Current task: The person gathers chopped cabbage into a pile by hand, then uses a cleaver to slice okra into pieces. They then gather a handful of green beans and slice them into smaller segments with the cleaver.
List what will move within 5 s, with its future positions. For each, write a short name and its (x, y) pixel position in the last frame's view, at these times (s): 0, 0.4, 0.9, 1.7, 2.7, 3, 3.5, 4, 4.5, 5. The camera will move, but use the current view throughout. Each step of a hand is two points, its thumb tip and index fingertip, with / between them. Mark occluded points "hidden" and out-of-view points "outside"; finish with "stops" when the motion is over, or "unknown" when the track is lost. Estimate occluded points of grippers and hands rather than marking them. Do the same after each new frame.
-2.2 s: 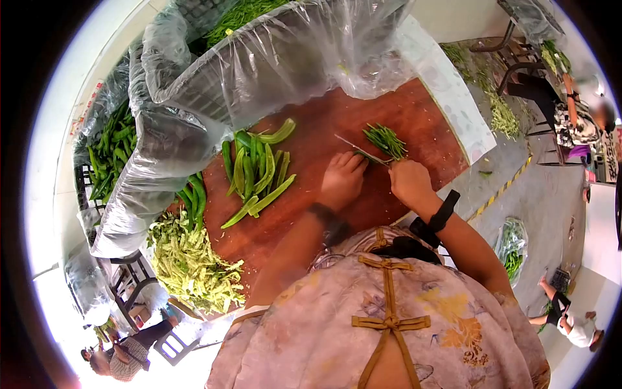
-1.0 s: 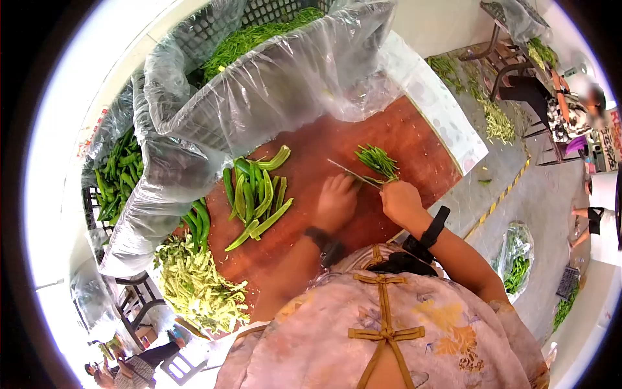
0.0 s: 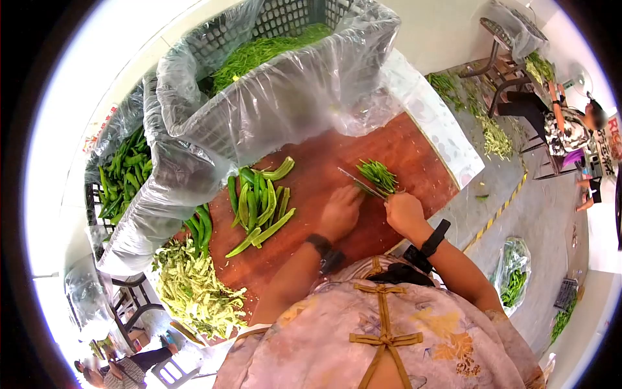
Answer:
steel cleaver: (363, 184) (359, 185) (361, 176) (349, 175) (349, 173) (361, 177) (349, 179) (364, 175) (356, 185) (347, 167)
right hand: (386, 203)/(392, 206) (383, 202)/(390, 206) (383, 196)/(389, 200) (371, 195)/(378, 199) (369, 194)/(376, 196) (380, 198)/(387, 200) (370, 199)/(376, 202) (381, 198)/(387, 201) (382, 208)/(384, 209) (364, 190)/(371, 192)

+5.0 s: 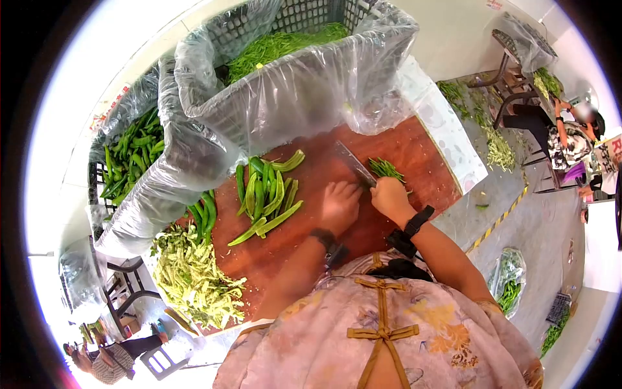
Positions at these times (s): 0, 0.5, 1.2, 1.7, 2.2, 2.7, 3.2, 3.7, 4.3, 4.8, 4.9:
steel cleaver: (357, 164) (359, 180) (370, 182) (378, 185) (376, 187) (378, 186) (379, 187) (379, 186) (378, 186) (367, 165) (371, 166)
long green pepper half: hidden hidden hidden hidden hidden (242, 224) (349, 196) (345, 195) (355, 187) stops
left hand: (355, 198)/(361, 190) (356, 198)/(360, 190) (351, 190)/(353, 187) (316, 191)/(317, 185) (258, 230)/(250, 220) (246, 227)/(240, 217) (338, 181)/(348, 174) (362, 212)/(367, 197) (374, 204)/(379, 188) stops
right hand: (371, 187)/(378, 190) (379, 200)/(385, 203) (387, 203)/(396, 207) (396, 205)/(403, 208) (395, 207)/(402, 208) (396, 208)/(403, 208) (394, 207)/(402, 209) (397, 207)/(404, 208) (402, 203)/(406, 205) (388, 185)/(391, 188) (389, 185)/(394, 188)

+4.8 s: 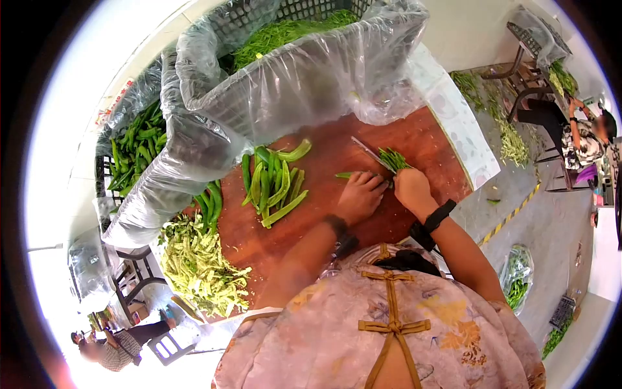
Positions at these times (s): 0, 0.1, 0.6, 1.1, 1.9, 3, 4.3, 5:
steel cleaver: (375, 156) (380, 157) (379, 169) (380, 175) (380, 175) (379, 173) (371, 160) (377, 176)
right hand: (396, 177)/(400, 180) (397, 177)/(403, 181) (399, 189)/(404, 193) (402, 193)/(408, 197) (401, 195)/(408, 199) (399, 195)/(406, 199) (388, 182)/(395, 185) (397, 196)/(404, 200)

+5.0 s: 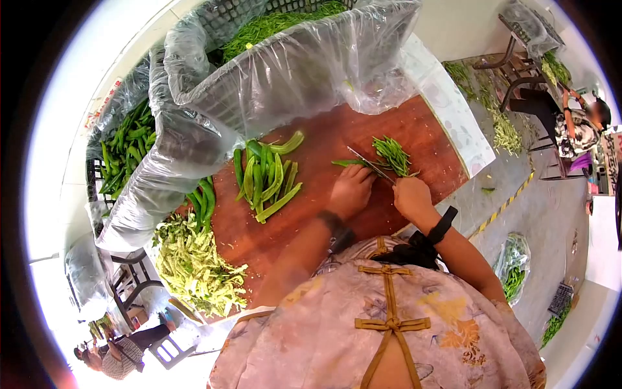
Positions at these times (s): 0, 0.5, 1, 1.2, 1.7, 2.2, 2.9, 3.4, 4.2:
steel cleaver: (372, 165) (358, 149) (377, 164) (376, 166) (367, 146) (370, 164) (374, 161) (354, 152) (365, 163)
right hand: (393, 185)/(400, 189) (376, 170)/(384, 173) (403, 188)/(405, 190) (397, 187)/(404, 192) (386, 168)/(391, 173) (392, 185)/(398, 189) (395, 183)/(402, 187) (376, 172)/(383, 175) (385, 183)/(391, 187)

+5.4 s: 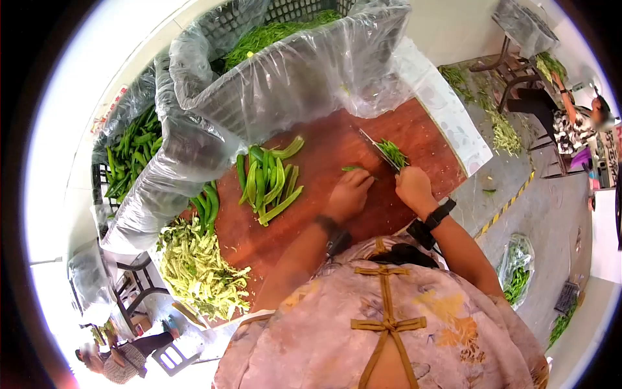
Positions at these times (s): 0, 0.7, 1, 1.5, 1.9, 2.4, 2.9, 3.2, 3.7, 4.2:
steel cleaver: (380, 151) (378, 172) (357, 157) (377, 171) (361, 159) (374, 170) (351, 151) (376, 158) (369, 168) (356, 155)
long green pepper half: (354, 169) (365, 170) (364, 169) (367, 170) (366, 170) (365, 169) (364, 169) (363, 168) (361, 168) (357, 161)
right hand: (395, 174)/(402, 179) (399, 192)/(405, 196) (383, 175)/(387, 179) (398, 192)/(406, 195) (383, 178)/(389, 182) (400, 194)/(402, 195) (373, 171)/(380, 174) (394, 180)/(402, 183) (390, 189)/(396, 193) (379, 177)/(384, 181)

